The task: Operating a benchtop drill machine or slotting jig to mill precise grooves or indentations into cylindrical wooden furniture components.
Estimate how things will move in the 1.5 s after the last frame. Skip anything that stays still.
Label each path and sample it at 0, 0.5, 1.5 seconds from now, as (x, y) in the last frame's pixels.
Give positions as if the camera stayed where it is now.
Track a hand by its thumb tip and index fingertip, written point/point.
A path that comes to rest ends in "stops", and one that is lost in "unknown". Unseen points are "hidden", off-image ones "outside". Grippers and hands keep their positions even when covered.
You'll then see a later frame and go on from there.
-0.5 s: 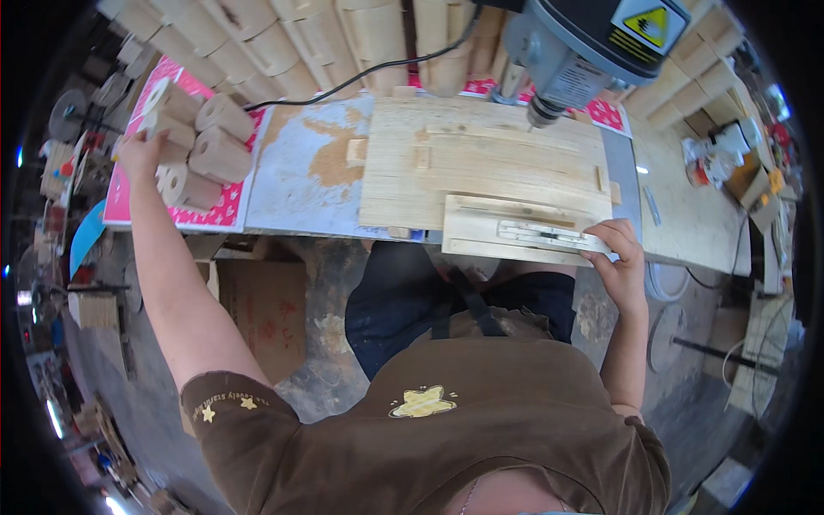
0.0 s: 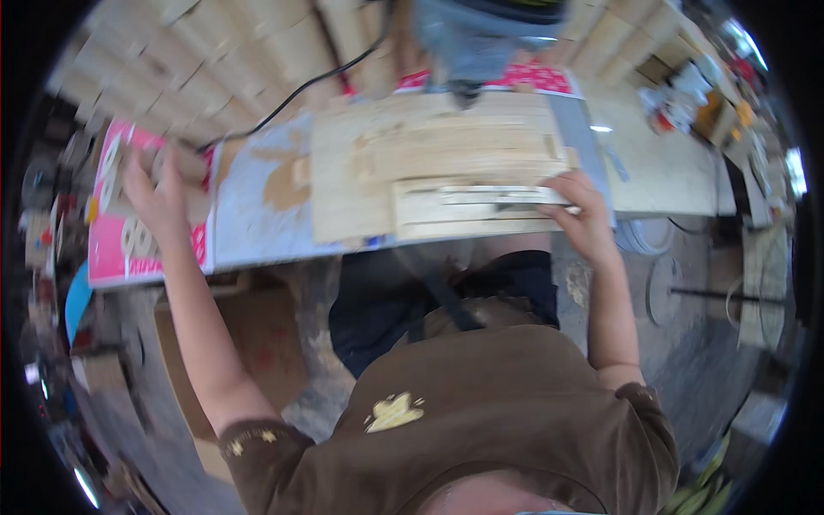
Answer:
wooden jig with metal slide rail: (482, 206) (454, 205) (447, 209)
orange air blow gun with black hose: (743, 120) (743, 120) (733, 102)
left hand: (170, 153)/(139, 150) (437, 246)/(418, 200) (424, 234)/(414, 188)
right hand: (540, 212)/(541, 189) (615, 146)/(621, 131) (728, 100)/(720, 101)

